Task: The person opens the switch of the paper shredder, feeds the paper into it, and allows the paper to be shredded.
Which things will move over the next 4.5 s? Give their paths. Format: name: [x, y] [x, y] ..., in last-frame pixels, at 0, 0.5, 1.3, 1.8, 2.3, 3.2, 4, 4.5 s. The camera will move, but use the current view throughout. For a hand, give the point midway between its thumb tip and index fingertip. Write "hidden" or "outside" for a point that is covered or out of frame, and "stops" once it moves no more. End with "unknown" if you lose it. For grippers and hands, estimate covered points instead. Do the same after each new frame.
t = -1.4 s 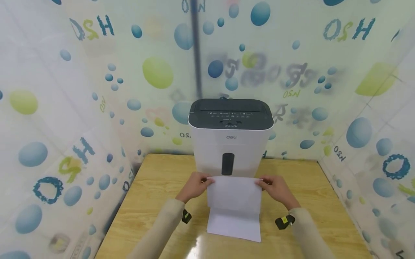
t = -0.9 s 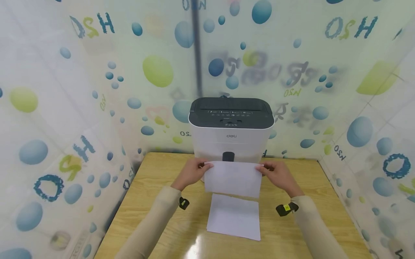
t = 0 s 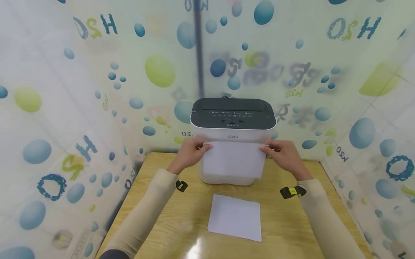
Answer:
white paper sheet: [234, 159] [235, 146] [235, 136] [235, 122] [235, 110] [235, 94] stops
left hand: [206, 149] [207, 136] [207, 124] [206, 111] [205, 97] [209, 83] [208, 82] [208, 85]
right hand: [257, 148] [258, 135] [260, 123] [261, 111] [262, 95] [260, 80] [256, 78] [256, 82]

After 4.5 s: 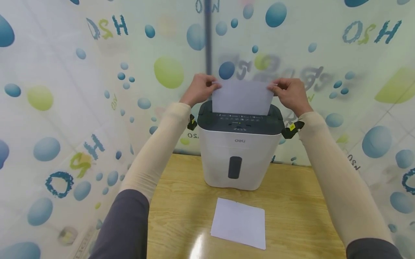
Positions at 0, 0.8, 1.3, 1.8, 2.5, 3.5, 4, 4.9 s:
white paper sheet: [242, 98] [243, 103] [242, 107] [241, 111] hidden hidden hidden hidden
left hand: [216, 88] [217, 97] [216, 104] [223, 100] [216, 91] [202, 118] [197, 136] [203, 177]
right hand: [265, 85] [264, 95] [261, 102] [257, 101] [263, 100] unknown

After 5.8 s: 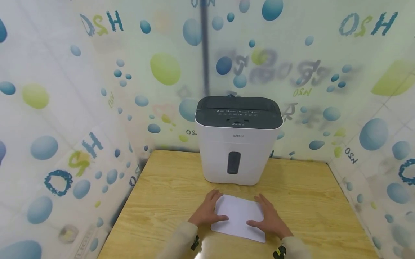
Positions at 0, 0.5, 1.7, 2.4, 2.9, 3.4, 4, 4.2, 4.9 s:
left hand: [222, 206] [224, 211] [224, 212] [224, 211] [223, 209] [217, 199] [214, 199] [214, 198] [215, 191]
right hand: [248, 209] [245, 215] [247, 213] [257, 206] [258, 206] [258, 204] [259, 203] [258, 203] [258, 196]

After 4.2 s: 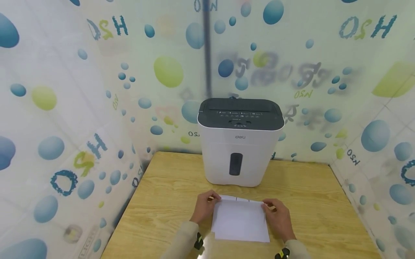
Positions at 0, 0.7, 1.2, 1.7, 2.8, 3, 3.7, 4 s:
white paper sheet: [240, 220] [239, 212] [240, 202] [241, 192] [243, 160] [244, 153] [245, 129] [246, 119]
left hand: [216, 199] [217, 192] [217, 186] [216, 175] [216, 143] [216, 138] [216, 110] [215, 100]
right hand: [260, 204] [260, 198] [261, 193] [263, 180] [269, 146] [271, 140] [276, 114] [277, 103]

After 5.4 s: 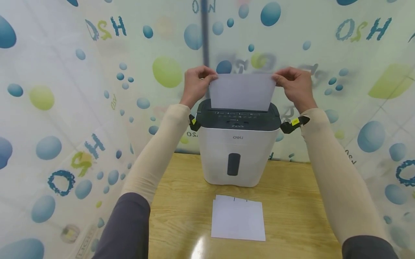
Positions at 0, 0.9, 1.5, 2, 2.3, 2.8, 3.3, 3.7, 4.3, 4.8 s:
white paper sheet: [241, 92] [240, 94] [240, 97] [240, 101] [240, 102] [239, 106] [239, 109] hidden hidden hidden
left hand: [214, 74] [214, 78] [214, 83] [214, 90] [214, 93] [214, 98] [216, 94] [213, 93] [204, 104] [196, 119]
right hand: [269, 76] [266, 80] [264, 85] [263, 92] [262, 94] [261, 100] [255, 100] [258, 101] [266, 108] [276, 121]

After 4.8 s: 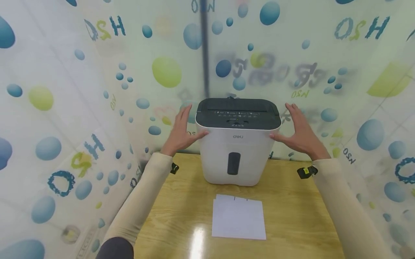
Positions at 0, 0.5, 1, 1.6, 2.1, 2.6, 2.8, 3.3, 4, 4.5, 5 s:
left hand: [196, 118] [193, 137] [196, 156] [203, 180] [212, 196] [220, 209] [221, 213] [221, 215] [223, 212] [218, 209] [218, 206]
right hand: [275, 119] [278, 139] [270, 157] [261, 180] [254, 196] [244, 210] [242, 213] [241, 215] [241, 214] [243, 213] [249, 207]

